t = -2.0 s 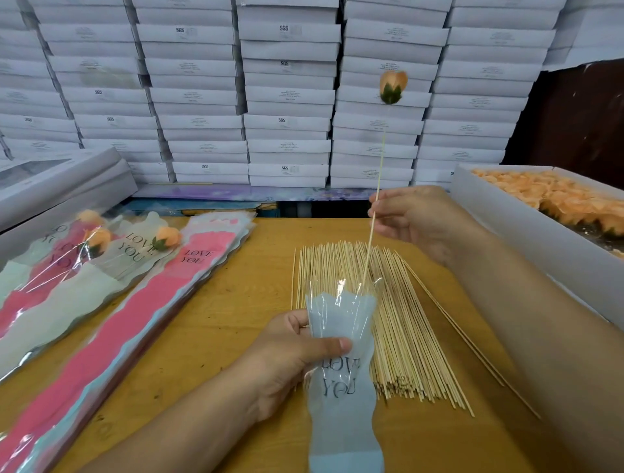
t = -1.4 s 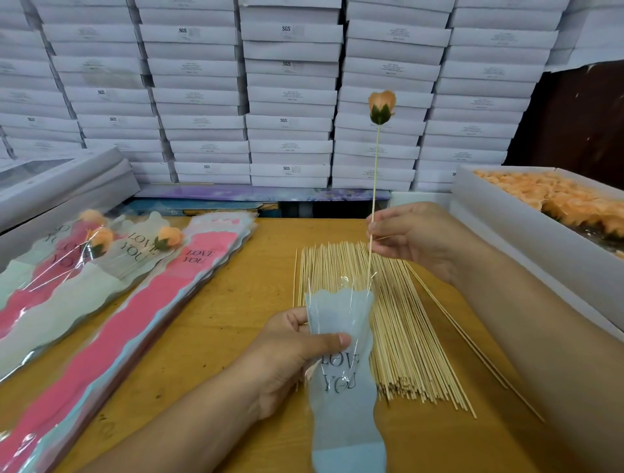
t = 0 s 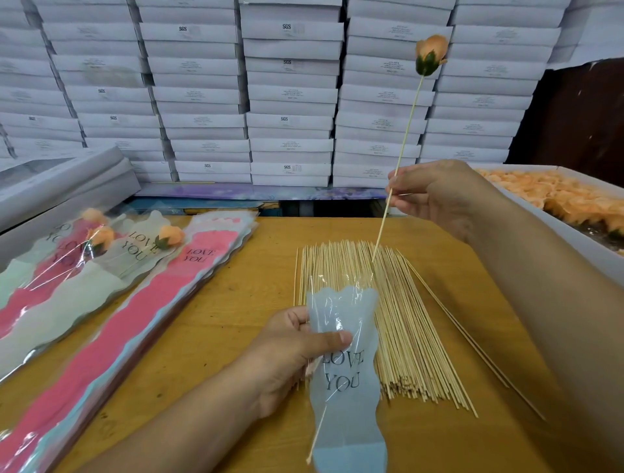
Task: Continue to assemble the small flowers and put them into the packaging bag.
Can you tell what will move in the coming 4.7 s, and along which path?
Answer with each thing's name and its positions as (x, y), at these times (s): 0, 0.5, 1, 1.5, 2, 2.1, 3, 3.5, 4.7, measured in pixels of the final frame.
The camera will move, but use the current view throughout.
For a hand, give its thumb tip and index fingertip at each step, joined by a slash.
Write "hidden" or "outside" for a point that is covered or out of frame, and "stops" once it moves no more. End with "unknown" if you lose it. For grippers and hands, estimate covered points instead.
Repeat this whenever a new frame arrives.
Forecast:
orange rose on a wooden stem: (400, 158) (380, 175) (380, 171) (390, 160) (382, 167) (380, 171) (349, 206) (358, 230) (352, 304)
left hand: (353, 347)/(347, 328) (350, 345)/(344, 325) (355, 350)/(348, 325) (357, 356)/(352, 330) (355, 355)/(347, 330) (355, 354)/(346, 328) (349, 338)/(345, 316) (358, 351)/(359, 332) (357, 352)/(350, 331)
right hand: (388, 187)/(389, 181) (372, 213)/(370, 209) (369, 213)/(370, 208) (376, 192)/(376, 187) (372, 202)/(371, 198) (370, 206)/(369, 201) (335, 268)/(340, 260) (353, 205)/(353, 207) (352, 226)/(352, 231)

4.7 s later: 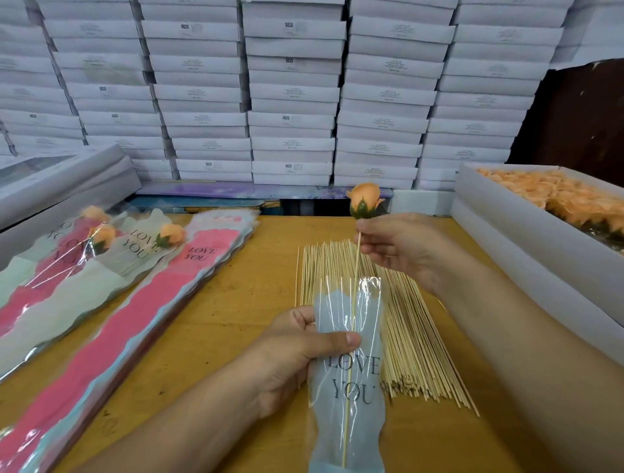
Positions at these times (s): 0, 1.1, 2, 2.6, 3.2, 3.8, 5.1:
orange rose on a wooden stem: (354, 302) (350, 326) (344, 357) (336, 371) (328, 377) (335, 373) (353, 327)
blue LOVE YOU packaging sleeve: (348, 392) (346, 395) (347, 395) (334, 394) (326, 393) (335, 390) (346, 371)
left hand: (360, 351)/(352, 329) (359, 350)/(355, 327) (348, 328)/(351, 322) (347, 322)/(336, 312) (341, 322)/(340, 312) (341, 310)/(335, 302) (357, 336)/(362, 338)
right hand: (354, 225)/(355, 230) (353, 251)/(344, 243) (336, 275)/(328, 289) (320, 273)/(330, 304) (333, 270)/(327, 285) (326, 328)/(324, 316) (351, 305)/(345, 297)

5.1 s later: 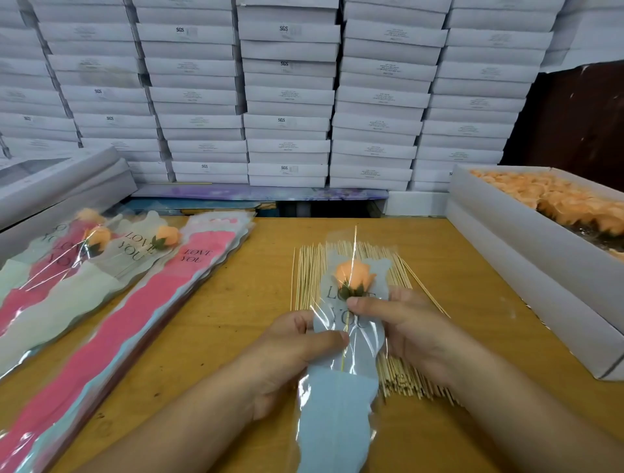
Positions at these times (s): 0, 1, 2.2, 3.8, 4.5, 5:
orange rose on a wooden stem: (347, 327) (355, 321) (101, 257) (104, 264) stops
blue LOVE YOU packaging sleeve: (340, 371) (351, 362) (46, 310) (63, 297) stops
left hand: (351, 336)/(356, 337) (360, 370)/(359, 347) (78, 285)/(68, 280) (104, 269)/(96, 268) (293, 299)/(293, 284) (300, 305)/(304, 293)
right hand: (345, 305)/(339, 297) (350, 305)/(352, 290) (378, 275)/(369, 267) (378, 284)/(366, 270) (370, 292)/(366, 277) (449, 224)/(436, 209)

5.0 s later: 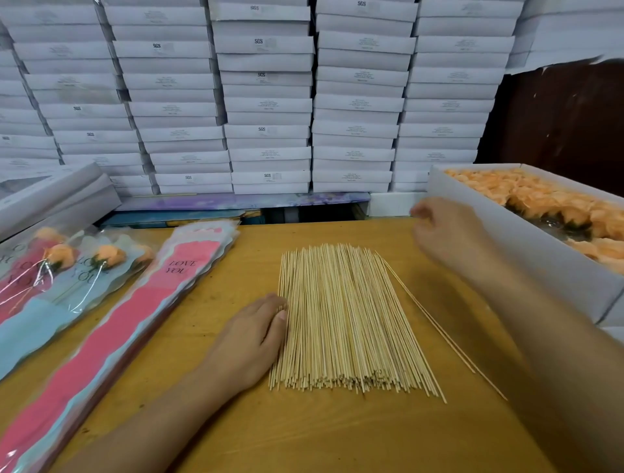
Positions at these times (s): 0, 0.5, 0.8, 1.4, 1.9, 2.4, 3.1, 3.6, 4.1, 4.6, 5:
orange rose head: hidden hidden hidden hidden (432, 245) (305, 324) (280, 298) (258, 285) (259, 286) (258, 285) (254, 282)
thin wooden skewer: hidden hidden hidden hidden hidden hidden hidden hidden (407, 326) (403, 321) (392, 321)

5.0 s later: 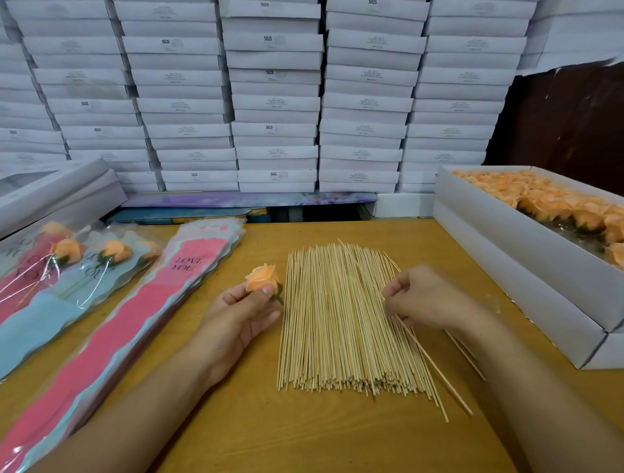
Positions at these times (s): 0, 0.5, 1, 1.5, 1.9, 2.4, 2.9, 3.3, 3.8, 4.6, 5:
orange rose head: (263, 281) (244, 256) (246, 253) (249, 252) (249, 252) (252, 253) (244, 253) (248, 254) stops
thin wooden skewer: (402, 323) (374, 305) (370, 318) (370, 318) (369, 317) (370, 317) (356, 302) (349, 302) (350, 302) stops
left hand: (275, 288)/(279, 283) (251, 261)/(262, 263) (253, 255)/(262, 257) (255, 255)/(266, 258) (257, 255)/(269, 259) (260, 258)/(270, 260) (252, 255)/(262, 257) (256, 256)/(266, 259) (260, 259)/(269, 262) stops
right hand: (390, 309)/(387, 307) (370, 305)/(361, 297) (370, 324)/(363, 318) (370, 325)/(361, 320) (369, 323)/(362, 317) (369, 322)/(361, 318) (349, 305)/(357, 308) (345, 302)/(353, 314) (349, 293)/(348, 301) (353, 298)/(355, 307) (354, 296)/(353, 304)

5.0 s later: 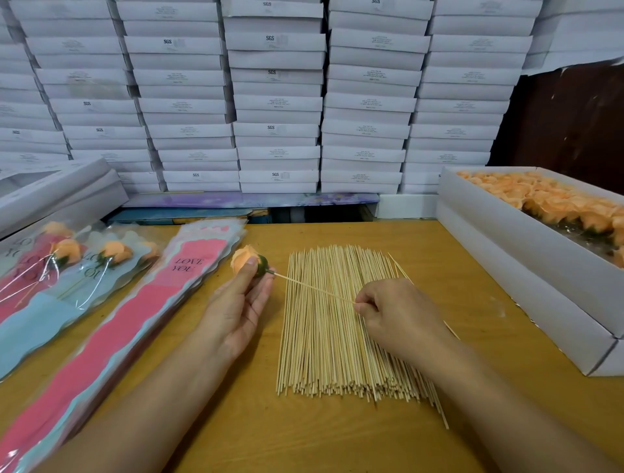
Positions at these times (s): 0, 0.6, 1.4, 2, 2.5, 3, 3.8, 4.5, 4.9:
orange rose head: (249, 260) (254, 254) (335, 189) (333, 191) (334, 199) (334, 197) (345, 193) (319, 196) (335, 189)
thin wooden skewer: (356, 303) (367, 337) (378, 307) (378, 308) (380, 314) (378, 315) (372, 316) (363, 322) (368, 316)
pink LOVE YOU packaging sleeve: (112, 335) (112, 335) (119, 329) (118, 329) (118, 327) (203, 339) (336, 369) (334, 376) (335, 382)
left hand: (258, 263)/(268, 265) (257, 254)/(270, 261) (161, 281)/(137, 304) (149, 283)/(138, 293) (144, 272)/(146, 283) (212, 290)/(213, 273) (328, 367)/(323, 345) (332, 298)/(331, 306) (339, 318)/(342, 321)
right hand: (355, 299)/(354, 307) (348, 331)/(354, 336) (369, 295)/(362, 297) (367, 295)/(362, 297) (366, 297)/(361, 299) (364, 298)/(358, 300) (360, 296)/(352, 293) (350, 306)/(342, 305) (354, 299)/(348, 298)

